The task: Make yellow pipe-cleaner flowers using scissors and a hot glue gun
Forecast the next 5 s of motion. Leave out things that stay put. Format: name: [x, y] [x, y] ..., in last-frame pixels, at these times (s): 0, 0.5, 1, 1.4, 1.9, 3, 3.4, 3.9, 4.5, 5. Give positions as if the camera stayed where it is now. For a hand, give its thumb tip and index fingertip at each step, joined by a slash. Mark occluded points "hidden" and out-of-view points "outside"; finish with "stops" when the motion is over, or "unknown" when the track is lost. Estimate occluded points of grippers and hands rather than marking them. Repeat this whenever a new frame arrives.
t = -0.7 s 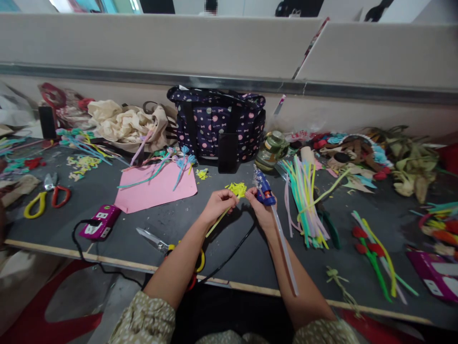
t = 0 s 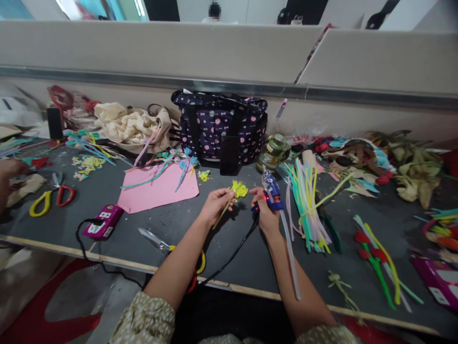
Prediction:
blue hot glue gun: [272, 193] [257, 199] [248, 200] [247, 200] [248, 200] [248, 201] [247, 200] [246, 200] [255, 193] [238, 196]
yellow pipe-cleaner flower: [226, 206] [222, 197] [221, 200] [221, 201] [222, 202] [222, 202] [222, 202] [222, 201] [217, 200] [215, 199]
left hand: [236, 194]/[235, 197] [226, 187]/[226, 190] [226, 187]/[226, 189] [226, 187]/[227, 189] [227, 188]/[227, 188] [227, 188]/[227, 189] [227, 188]/[227, 190] [226, 187]/[226, 190] [220, 186]/[220, 188] [217, 185]/[217, 187]
right hand: [259, 192]/[255, 194] [245, 202]/[243, 205] [236, 204]/[236, 205] [236, 204]/[237, 206] [234, 204]/[237, 206] [234, 205]/[237, 208] [234, 205]/[237, 207] [233, 204]/[237, 208] [245, 198]/[249, 197] [238, 203]/[240, 197]

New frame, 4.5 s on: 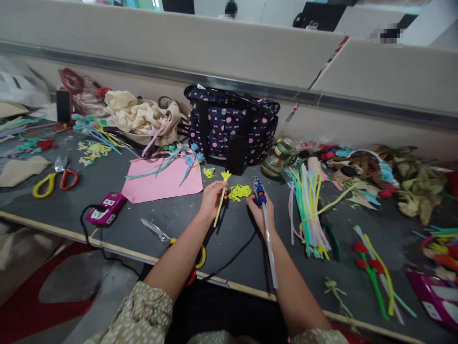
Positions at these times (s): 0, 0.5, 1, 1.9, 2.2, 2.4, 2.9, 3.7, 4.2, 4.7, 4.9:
blue hot glue gun: [260, 194] [241, 195] [264, 193] [264, 192] [263, 192] [262, 191] [269, 192] stops
yellow pipe-cleaner flower: [222, 198] [220, 197] [228, 202] [229, 204] [229, 205] [229, 207] [230, 208] [229, 213] stops
left hand: [227, 184]/[226, 185] [224, 183]/[223, 185] [235, 188]/[234, 190] [238, 192]/[237, 193] [241, 194]/[238, 195] [242, 194]/[239, 196] [243, 195]/[240, 197] [244, 201]/[242, 204] stops
right hand: [250, 198]/[252, 198] [241, 203]/[243, 197] [249, 195]/[254, 195] [250, 195]/[253, 195] [249, 196]/[252, 195] [249, 197]/[252, 196] [254, 194]/[257, 195] stops

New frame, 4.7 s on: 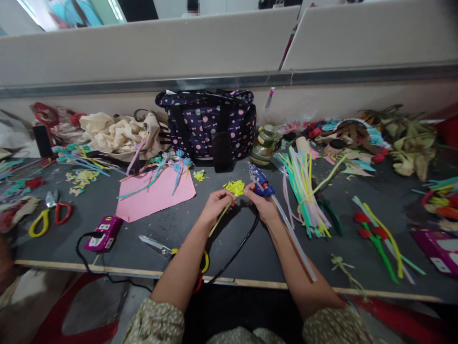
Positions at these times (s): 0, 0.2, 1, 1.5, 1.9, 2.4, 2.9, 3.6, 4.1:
blue hot glue gun: [260, 183] [260, 182] [259, 183] [264, 183] [261, 185] [261, 189] [250, 196] [250, 196] [253, 192]
yellow pipe-cleaner flower: [223, 212] [223, 213] [224, 212] [224, 201] [221, 198] [219, 189] [218, 195] [219, 192] [220, 195]
left hand: [235, 198]/[235, 201] [235, 199]/[236, 201] [237, 197]/[236, 201] [228, 189]/[230, 191] [226, 187]/[225, 189] [222, 189]/[221, 192] [220, 185]/[220, 186] stops
right hand: [246, 190]/[250, 188] [245, 191]/[249, 189] [246, 190]/[250, 189] [249, 188]/[252, 188] [248, 188]/[248, 189] [249, 191]/[243, 195] [240, 200]/[237, 204] [238, 199]/[236, 203] [244, 195]/[239, 202]

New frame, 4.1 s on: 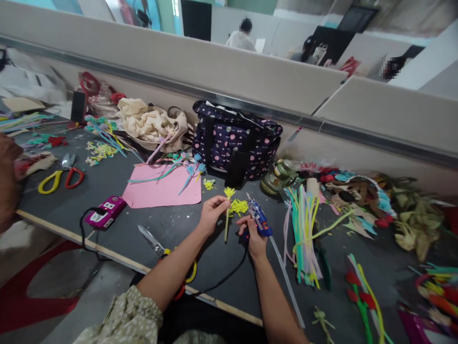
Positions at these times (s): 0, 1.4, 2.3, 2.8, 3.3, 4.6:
blue hot glue gun: [259, 219] [255, 221] [256, 218] [254, 219] [254, 219] [279, 215]
yellow pipe-cleaner flower: [228, 212] [222, 208] [207, 191] [193, 192] hidden [186, 186]
left hand: [230, 202]/[229, 203] [227, 201]/[227, 198] [210, 191]/[208, 188] [193, 188]/[189, 185] unknown
right hand: [249, 218]/[242, 223] [248, 217]/[240, 224] [248, 216]/[242, 223] [246, 217]/[240, 224] [246, 218]/[240, 225] [267, 212]/[267, 214]

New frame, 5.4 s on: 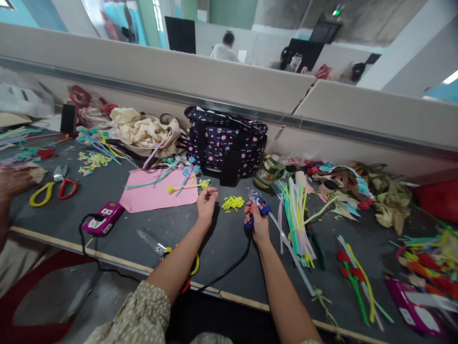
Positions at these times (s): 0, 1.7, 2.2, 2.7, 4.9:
blue hot glue gun: [258, 204] hidden hidden [175, 205] [175, 205]
left hand: [217, 193]/[216, 190] [208, 198]/[207, 207] [209, 195]/[211, 205] [208, 193]/[212, 202] [237, 202]/[235, 210]

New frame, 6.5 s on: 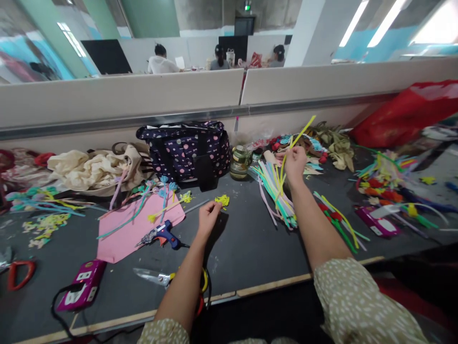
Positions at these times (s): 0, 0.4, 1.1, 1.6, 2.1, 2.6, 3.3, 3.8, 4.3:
long yellow pipe cleaner: hidden [262, 164] [228, 218] [227, 205] [223, 200] [222, 218] [222, 220] [220, 226] [220, 231]
left hand: [221, 204]/[223, 211] [219, 202]/[221, 209] [216, 202]/[220, 205] [204, 200]/[207, 200] [205, 200]/[207, 199] [224, 209]/[226, 216] [226, 211]/[226, 217] stops

